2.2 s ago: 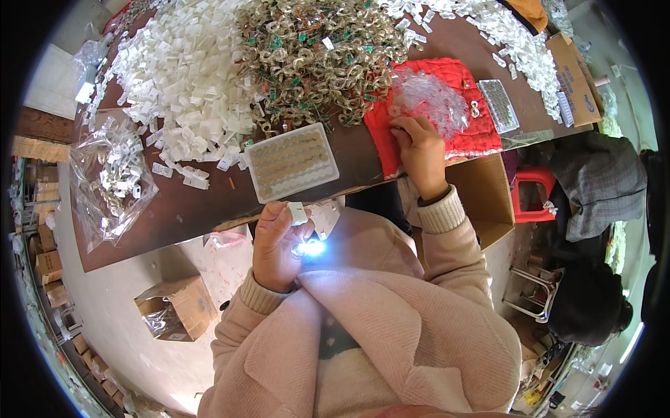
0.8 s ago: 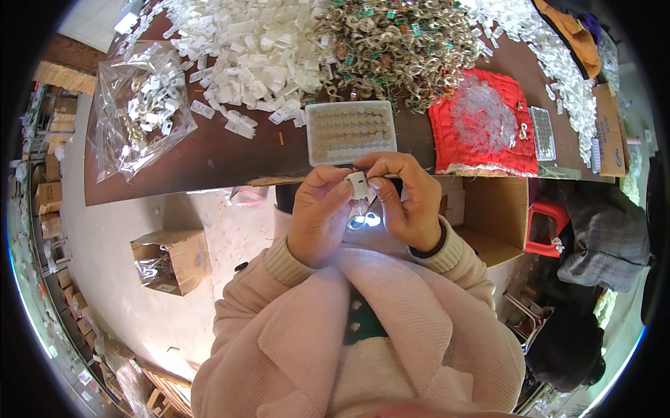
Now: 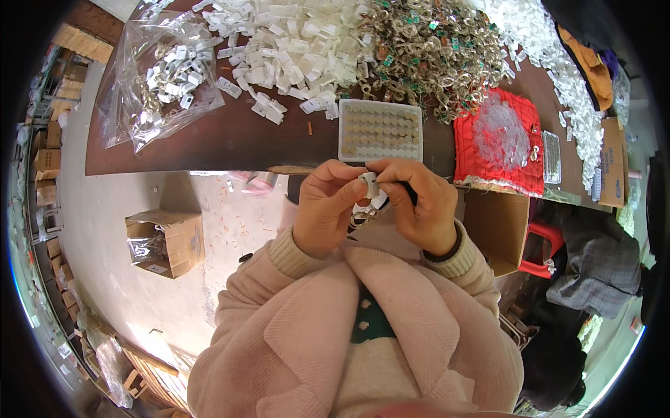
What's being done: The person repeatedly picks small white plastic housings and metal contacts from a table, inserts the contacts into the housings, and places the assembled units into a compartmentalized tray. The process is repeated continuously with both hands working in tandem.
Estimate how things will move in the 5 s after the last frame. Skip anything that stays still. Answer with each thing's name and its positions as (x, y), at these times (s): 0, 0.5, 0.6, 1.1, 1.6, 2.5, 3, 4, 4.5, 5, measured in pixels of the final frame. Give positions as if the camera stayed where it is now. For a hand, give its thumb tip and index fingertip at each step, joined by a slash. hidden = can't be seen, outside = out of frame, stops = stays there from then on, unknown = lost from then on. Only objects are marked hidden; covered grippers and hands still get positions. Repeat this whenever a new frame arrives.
white battery housing with LED wire: (368, 186) (308, 164) (306, 166) hidden hidden hidden (288, 170) (283, 181) (280, 187) (277, 188)
white hinged plastic housing: (313, 104) (313, 104) (314, 106) (298, 144) (303, 143) (301, 146) (313, 144) (286, 158) (304, 166) (299, 162)
coiled LED wire with circuit board: hidden hidden hidden hidden (421, 12) (390, 46) (325, 156) (316, 168) (320, 175) (315, 180)
left hand: (353, 182)/(353, 173) (297, 156)/(308, 140) (299, 155)/(306, 140) (303, 153)/(308, 144) (300, 153)/(309, 148) (305, 157)/(306, 148) (323, 161)/(302, 147) (303, 163)/(283, 163) (316, 180)/(299, 157) (310, 183)/(293, 164)
right hand: (385, 182)/(384, 175) (335, 100)/(341, 85) (328, 98)/(335, 85) (369, 72)/(369, 57) (416, 12)/(417, 4) (393, 53)/(388, 33) (345, 166)/(328, 149) (338, 188)/(323, 166) (336, 172)/(334, 165) (327, 185)/(324, 172)

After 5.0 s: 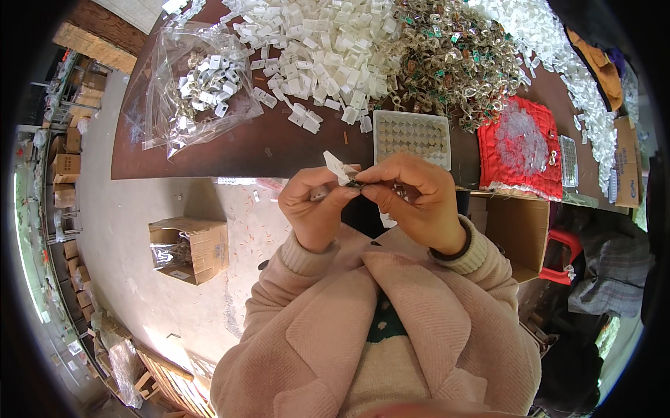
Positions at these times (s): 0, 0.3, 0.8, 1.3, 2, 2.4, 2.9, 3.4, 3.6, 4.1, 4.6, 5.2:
white hinged plastic housing: (339, 169) (339, 161) (345, 160) (349, 157) (374, 168) (384, 163) (381, 167) (378, 171) (367, 166) (366, 165) (377, 167) (383, 178)
coiled LED wire with circuit board: (356, 185) (361, 187) (364, 187) (366, 197) (378, 209) (386, 205) (380, 210) (374, 215) (369, 212) (370, 210) (376, 213) (371, 222)
left hand: (350, 189)/(334, 171) (350, 181)/(331, 171) (349, 181)/(332, 173) (349, 176)/(341, 169) (363, 179)/(362, 169) (372, 177)/(371, 166) (370, 181)/(369, 171) (365, 183)/(367, 176) (358, 180)/(358, 172) (353, 175)/(353, 167) (362, 179)/(365, 174) (369, 184)/(372, 175)
right hand: (367, 190)/(365, 177) (368, 186)/(364, 168) (374, 183)/(380, 168) (372, 189)/(369, 169) (426, 155)/(423, 145) (409, 171)/(408, 158) (399, 178)/(395, 165) (390, 184)/(387, 173) (379, 193)/(368, 170) (398, 166)/(393, 155) (387, 179)/(385, 168) (391, 167)/(388, 156)

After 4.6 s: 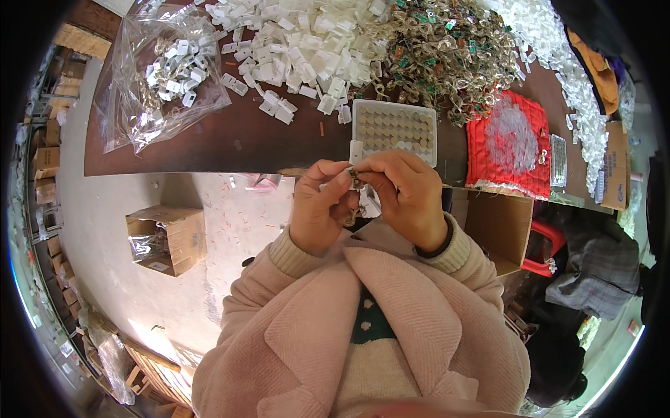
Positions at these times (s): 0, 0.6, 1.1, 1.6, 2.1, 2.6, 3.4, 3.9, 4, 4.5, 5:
white hinged plastic housing: (356, 163) (362, 176) (353, 177) (376, 184) (383, 184) (385, 186) (375, 196) (340, 180) (315, 166) hidden hidden
coiled LED wire with circuit board: (354, 212) (349, 224) (358, 219) (374, 227) (376, 226) (379, 229) (375, 224) (341, 214) (333, 201) (327, 192) (318, 199)
white hinged plastic housing: (327, 104) (327, 104) (327, 104) (327, 104) (327, 104) (327, 104) (327, 104) (327, 104) (327, 104) (299, 132) (300, 145)
left hand: (339, 176)/(343, 169) (346, 183)/(350, 172) (335, 174)/(347, 168) (366, 175)/(370, 179) (374, 176)/(385, 169) (371, 179)/(379, 170) (359, 192)/(360, 184) (323, 173)/(331, 165) (299, 159)/(314, 150) (303, 142)/(322, 132) (296, 150)/(313, 142)
right hand: (367, 177)/(365, 166) (371, 164)/(369, 151) (364, 191)/(364, 183) (391, 210)/(393, 190) (484, 146)/(486, 143) (473, 160)/(470, 152) (392, 188)/(392, 184) (361, 179)/(354, 171) (345, 135)/(351, 129) (329, 156)/(326, 150) (405, 60)/(416, 54)

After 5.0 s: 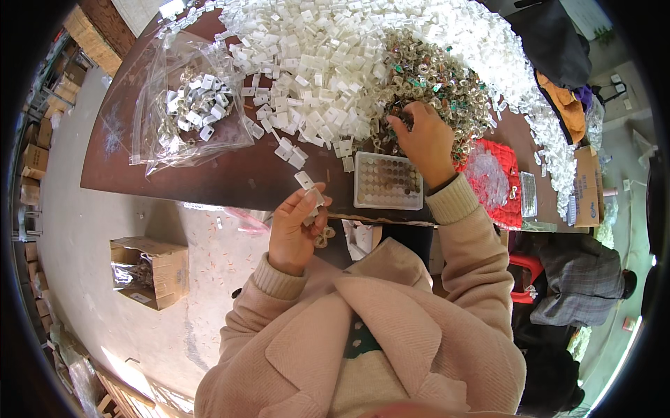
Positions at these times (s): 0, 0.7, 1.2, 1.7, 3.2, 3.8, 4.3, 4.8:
white hinged plastic housing: hidden hidden (308, 212) (312, 213) (314, 226) (315, 225) (316, 224) hidden
white hinged plastic housing: (310, 188) (315, 192) (320, 199) (327, 197) (342, 202) (333, 194) stops
coiled LED wire with circuit board: (398, 117) (414, 110) (345, 202) (349, 210) (351, 220) (348, 239) (351, 239) (349, 247)
left hand: (307, 192)/(320, 186) (316, 197)/(325, 188) (336, 207)/(326, 192) (336, 211)/(327, 191) (340, 222)/(331, 211) (337, 215)/(325, 205) (335, 214)/(324, 207) (331, 208)/(326, 203)
right hand: (397, 118)/(406, 112) (414, 101)/(412, 97) (356, 208)/(351, 193) (361, 207)/(356, 198) (365, 228)/(359, 211) (356, 223)/(354, 203) (360, 220)/(363, 200) (353, 226)/(359, 208)

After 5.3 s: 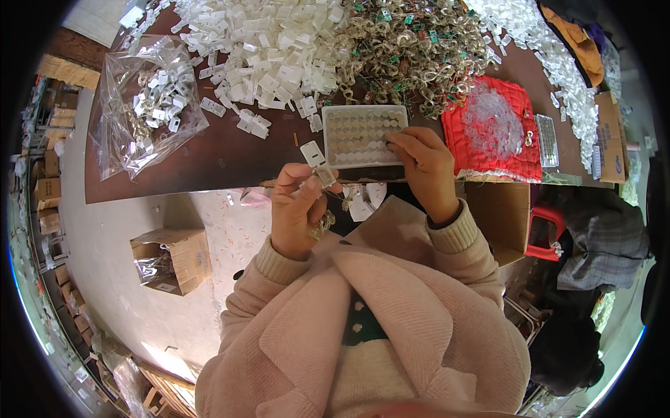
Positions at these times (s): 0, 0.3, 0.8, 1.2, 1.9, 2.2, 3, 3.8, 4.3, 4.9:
white hinged plastic housing: (318, 164) (327, 165) (341, 161) (336, 164) (315, 172) (314, 170) (314, 164) (323, 172) (324, 183) (343, 184)
coiled LED wire with circuit board: (323, 224) (326, 225) (347, 206) (343, 211) (324, 221) (318, 225) (326, 212) (328, 225) (332, 230) (345, 231)
left hand: (311, 179)/(308, 170) (317, 178)/(317, 170) (334, 182)/(330, 169) (329, 182)/(327, 171) (310, 187)/(311, 179) (304, 182)/(305, 174) (307, 179)/(307, 169) (310, 181)/(316, 170) (306, 185)/(320, 169) (328, 181)/(337, 182)
right hand: (398, 145)/(393, 134) (397, 149)/(393, 138) (357, 181)/(357, 172) (356, 181)/(349, 172) (336, 190)/(323, 179) (350, 162)/(338, 152) (335, 171)/(330, 165) (337, 172)/(331, 151) (337, 198)/(328, 185) (374, 199)/(368, 183)

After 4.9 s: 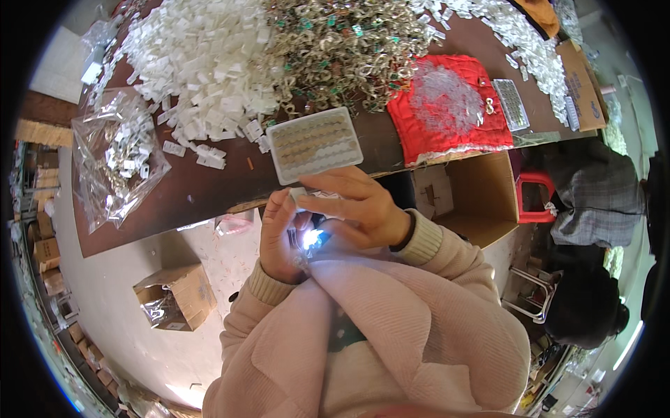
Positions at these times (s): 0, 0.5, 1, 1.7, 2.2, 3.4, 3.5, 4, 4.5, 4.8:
white hinged plastic housing: (297, 196) (308, 197) (311, 196) (303, 203) (275, 197) hidden hidden hidden hidden hidden
coiled LED wire with circuit board: (311, 240) (317, 240) (316, 238) (308, 230) (273, 231) hidden hidden hidden hidden hidden
white hinged plastic housing: hidden hidden hidden hidden hidden (278, 160) (284, 171) (259, 177) (252, 180) (239, 169)
coiled LED wire with circuit board: hidden hidden hidden hidden hidden hidden hidden (269, 120) (271, 116) (259, 110)
left hand: (284, 197)/(295, 195) (295, 198)/(300, 187) (295, 192)/(302, 187) (293, 204)/(291, 194) (263, 199)/(258, 188) (267, 192)/(271, 181) (275, 203)/(273, 188) (257, 192)/(258, 177) (251, 194)/(253, 181) (241, 181)/(243, 168)
right hand: (329, 204)/(316, 190) (442, 138)/(445, 129) (406, 140)/(392, 132) (319, 200)/(299, 187) (310, 197)/(300, 186) (293, 170)/(292, 161) (287, 176)/(285, 166) (282, 115)/(273, 114) (279, 114)/(274, 110) (263, 106)/(263, 97)

